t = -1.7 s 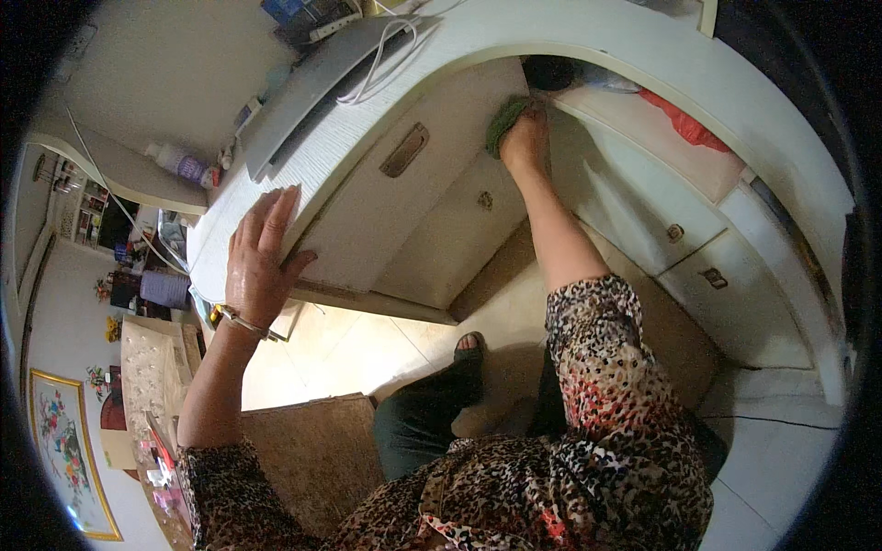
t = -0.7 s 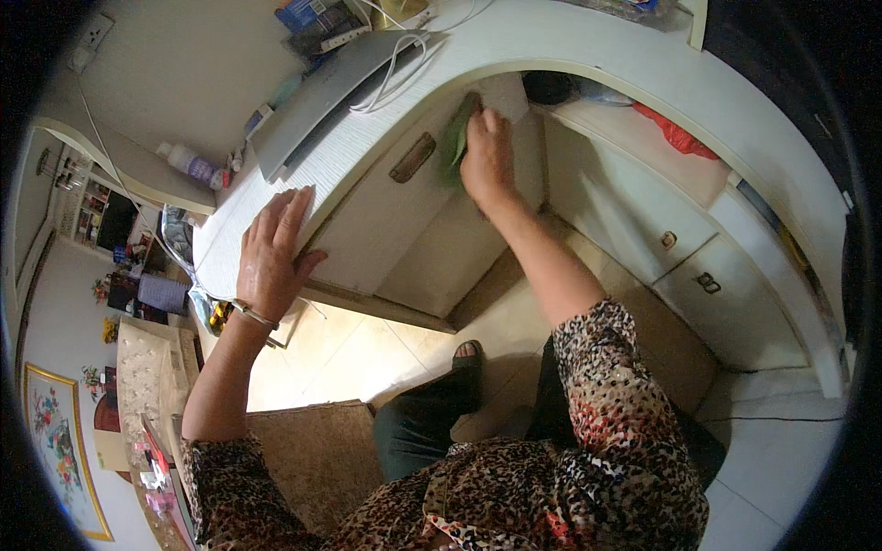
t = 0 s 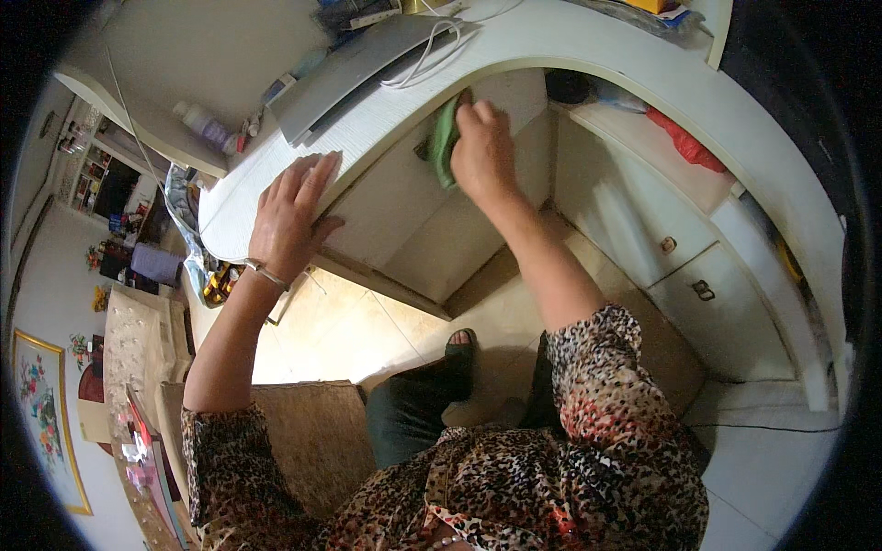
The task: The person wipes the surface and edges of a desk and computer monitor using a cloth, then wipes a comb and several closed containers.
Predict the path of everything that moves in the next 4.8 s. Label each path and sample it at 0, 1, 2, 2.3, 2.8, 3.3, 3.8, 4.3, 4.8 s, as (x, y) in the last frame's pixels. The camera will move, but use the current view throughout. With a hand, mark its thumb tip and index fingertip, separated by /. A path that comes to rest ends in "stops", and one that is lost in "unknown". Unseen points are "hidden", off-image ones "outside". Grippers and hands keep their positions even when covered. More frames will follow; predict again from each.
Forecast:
green cloth: (444, 141) (365, 239) (365, 278) (358, 279) (363, 273) (350, 264) (473, 170) (389, 335) (562, 181)
left hand: (331, 221)/(333, 154) (319, 212)/(334, 153) (327, 190)/(339, 148) (326, 189)/(339, 148) (325, 186)/(339, 148) (324, 185)/(338, 147) (321, 187)/(332, 145) (321, 187)/(336, 149) (311, 186)/(326, 148)
right hand: (465, 136)/(462, 122) (389, 219)/(389, 192) (384, 272)/(359, 248) (368, 261)/(342, 235) (377, 257)/(351, 231) (365, 253)/(340, 219) (483, 162)/(491, 143) (401, 320)/(392, 312) (586, 179)/(588, 161)

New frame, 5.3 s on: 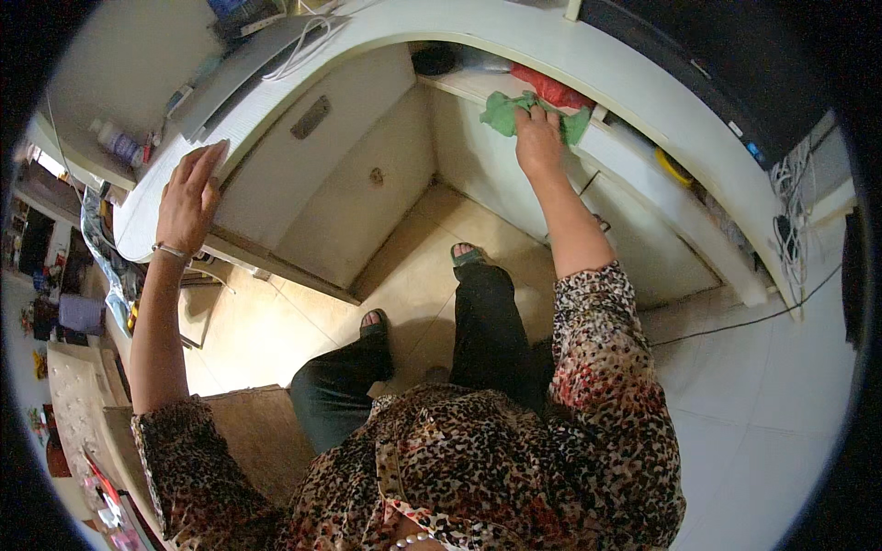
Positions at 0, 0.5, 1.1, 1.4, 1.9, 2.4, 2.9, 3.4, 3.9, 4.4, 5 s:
green cloth: (513, 114) (572, 145) (709, 260) (750, 293) (637, 220) (619, 282) (620, 307) (473, 317) (419, 319) (426, 328) (427, 366)
white sliding keyboard tray: (668, 200) (668, 200) (668, 200) (668, 200) (668, 200) (660, 240) (656, 267) stops
white plastic bag: hidden (742, 253) (742, 253) (742, 253) (742, 253) (742, 253) (742, 253) (742, 253) (745, 270) (749, 298) (749, 298)
round yellow lid: (673, 168) (673, 168) (673, 168) (673, 168) (673, 168) (673, 168) (673, 168) (673, 168) (673, 168) (673, 168) (668, 206)
left hand: (206, 179)/(218, 144) (202, 178)/(215, 143) (202, 177)/(214, 143) (210, 171)/(224, 135) (198, 179)/(213, 142) (203, 177)/(217, 141) (196, 179)/(204, 140) (473, 338)/(479, 303) (423, 330)/(425, 298) (430, 343)/(429, 308) (418, 348)/(449, 331)
right hand: (522, 125)/(520, 114) (586, 164)/(585, 156) (727, 273)/(733, 263) (747, 298)/(755, 299) (665, 214)/(687, 196) (654, 265)/(678, 238) (640, 309)/(662, 263) (625, 278)/(655, 239) (744, 287)/(759, 273) (691, 243)/(706, 219) (665, 201)/(676, 183)

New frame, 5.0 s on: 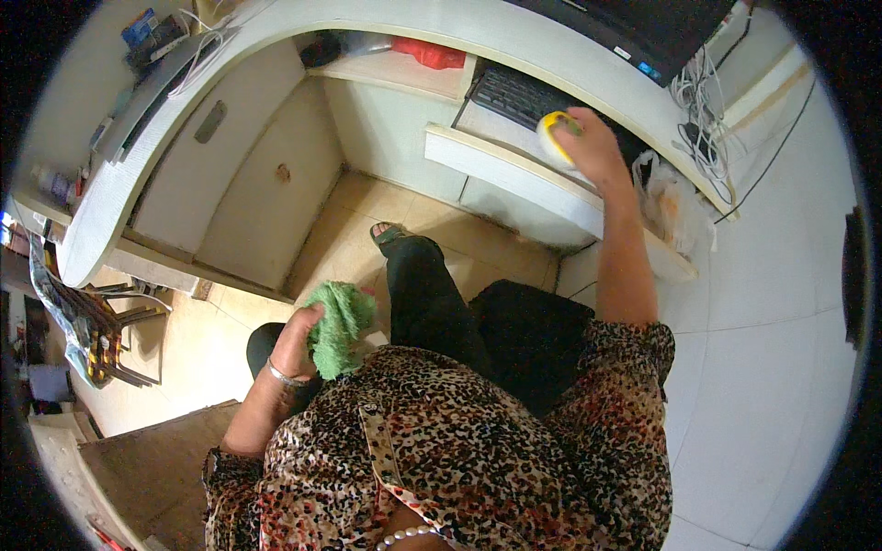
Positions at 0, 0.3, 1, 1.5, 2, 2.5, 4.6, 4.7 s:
green cloth: (339, 325) (354, 334) (355, 337) (335, 347) (343, 344) (347, 349) (344, 364) (345, 364)
round white container with pink sponge: (554, 143) (477, 156) (287, 276) (284, 277) (287, 283) (284, 286) (558, 143) (558, 143)
round yellow lid: (560, 135) (493, 147) (286, 271) (276, 257) (262, 280) (267, 291) (561, 138) (561, 138)
left hand: (325, 307)/(355, 289) (355, 306)/(372, 249) (349, 282)/(323, 205) (281, 298)/(326, 228) (314, 299)/(312, 217) (329, 294)/(305, 218) (345, 321)/(355, 293) (345, 321)/(355, 293)
right hand: (549, 127)/(563, 112) (510, 142)/(493, 111) (352, 283)/(310, 196) (336, 221)/(316, 156) (324, 298)/(290, 194) (327, 334)/(276, 216) (537, 188)/(525, 175) (536, 188)/(526, 177)

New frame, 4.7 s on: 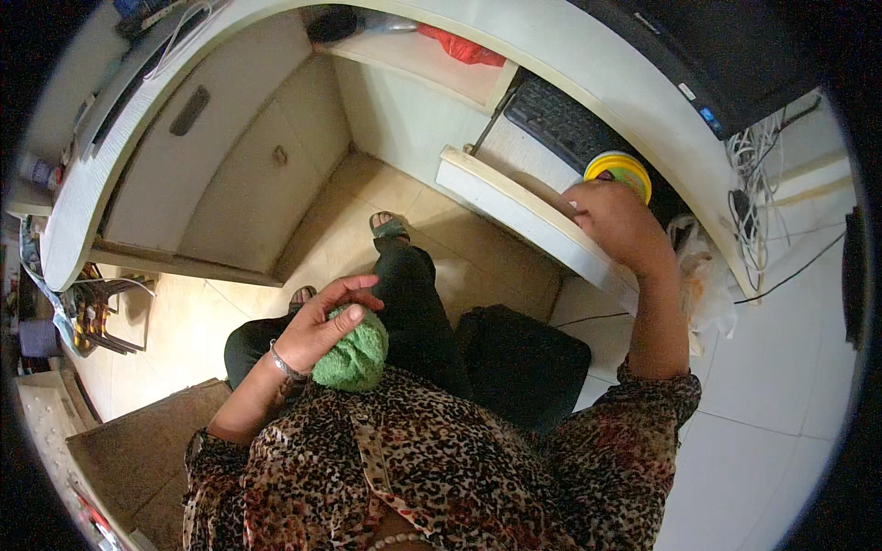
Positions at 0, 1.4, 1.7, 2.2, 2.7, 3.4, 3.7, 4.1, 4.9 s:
green cloth: (351, 353) (356, 316) (328, 292) (394, 207) (363, 203) (320, 201) (326, 158) (274, 190) (240, 261)
white comb: hidden (369, 166) (258, 187) (262, 209) (269, 209) (273, 232) (272, 224) (289, 247) (231, 221)
left hand: (361, 312)/(374, 282) (353, 265)/(375, 223) (298, 242)/(311, 214) (280, 252)/(286, 228) (273, 253)/(275, 246) (282, 278)/(299, 267) (287, 275)/(305, 264) (289, 283)/(307, 270) (199, 266)/(246, 213)
right hand: (578, 215)/(571, 201) (379, 167)/(371, 160) (340, 261)/(329, 214) (405, 215)/(399, 177) (392, 180)/(374, 155) (343, 194)/(338, 163) (342, 160)/(356, 120) (310, 185)/(283, 161) (271, 304)/(249, 290)

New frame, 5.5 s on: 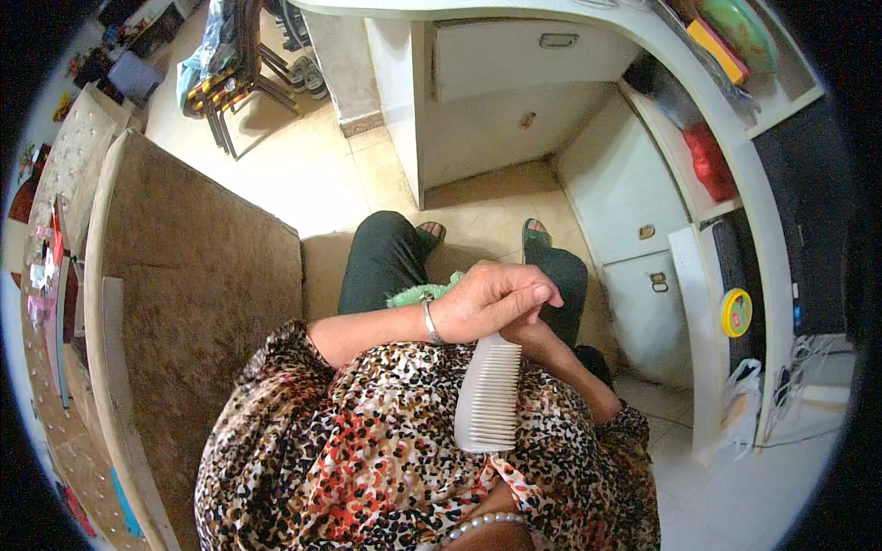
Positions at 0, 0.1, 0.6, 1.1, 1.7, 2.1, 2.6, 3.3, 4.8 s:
green cloth: (420, 293) (435, 288) (526, 257) (598, 235) (547, 201) (547, 187) (513, 179) (508, 194) (574, 221)
white comb: (489, 379) (486, 376) (539, 230) (535, 210) (510, 208) (504, 242) (512, 250) (515, 257) (524, 172)
left hand: (545, 283)/(554, 297) (535, 271)/(545, 286) (507, 209)/(496, 206) (502, 249)/(508, 242) (500, 252)/(506, 224) (494, 266)/(511, 242) (490, 284)/(506, 261) (506, 283)/(514, 269) (510, 221)/(511, 211)
right hand: (470, 325)/(462, 295) (474, 322)/(466, 292) (539, 239)/(535, 223) (606, 220)/(622, 200) (548, 234)/(550, 220) (549, 250)/(553, 204) (515, 181)/(531, 168) (497, 206)/(520, 194) (576, 205)/(598, 169)

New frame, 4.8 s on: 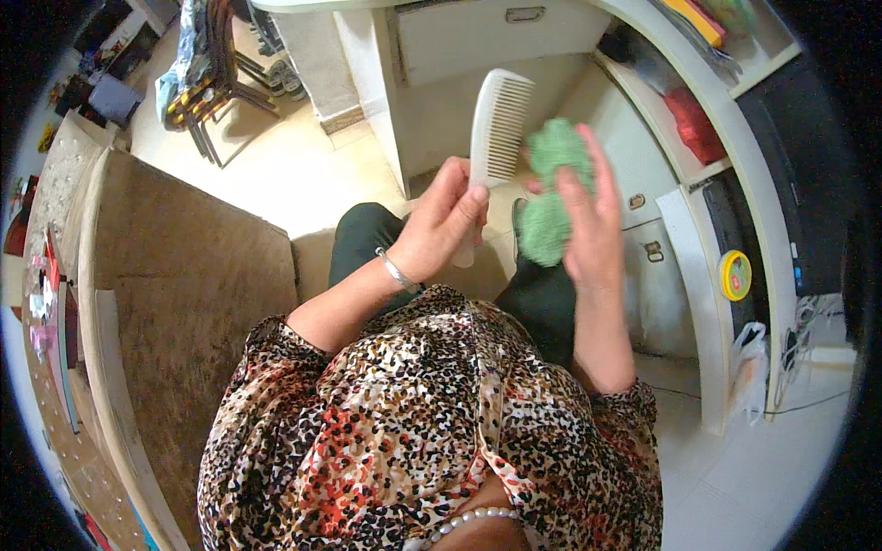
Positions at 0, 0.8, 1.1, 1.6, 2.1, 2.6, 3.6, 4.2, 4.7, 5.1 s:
green cloth: (554, 190) (551, 205) (542, 204) (505, 195) (555, 292) (719, 284) (676, 188) (700, 255) (667, 177) (687, 225)
white comb: (496, 145) (426, 110) (416, 112) (443, 180) (510, 180) (508, 184) (492, 221) (497, 223) (515, 220) (495, 222)
left hand: (486, 195)/(487, 186) (439, 179)/(446, 154) (434, 179)/(439, 164) (471, 237)/(469, 218) (531, 243)/(539, 225) (527, 229)/(530, 237) (504, 264)/(506, 267) (511, 261)/(504, 269) (524, 261)/(514, 271) (507, 261)/(499, 269)
right hand: (553, 173)/(574, 136) (545, 195)/(558, 160) (536, 193)/(552, 155) (498, 192)/(510, 145) (531, 290)/(550, 262) (722, 282)/(744, 258) (683, 216)/(681, 186) (701, 264)/(698, 237) (679, 168)/(677, 150) (686, 204)/(682, 179)

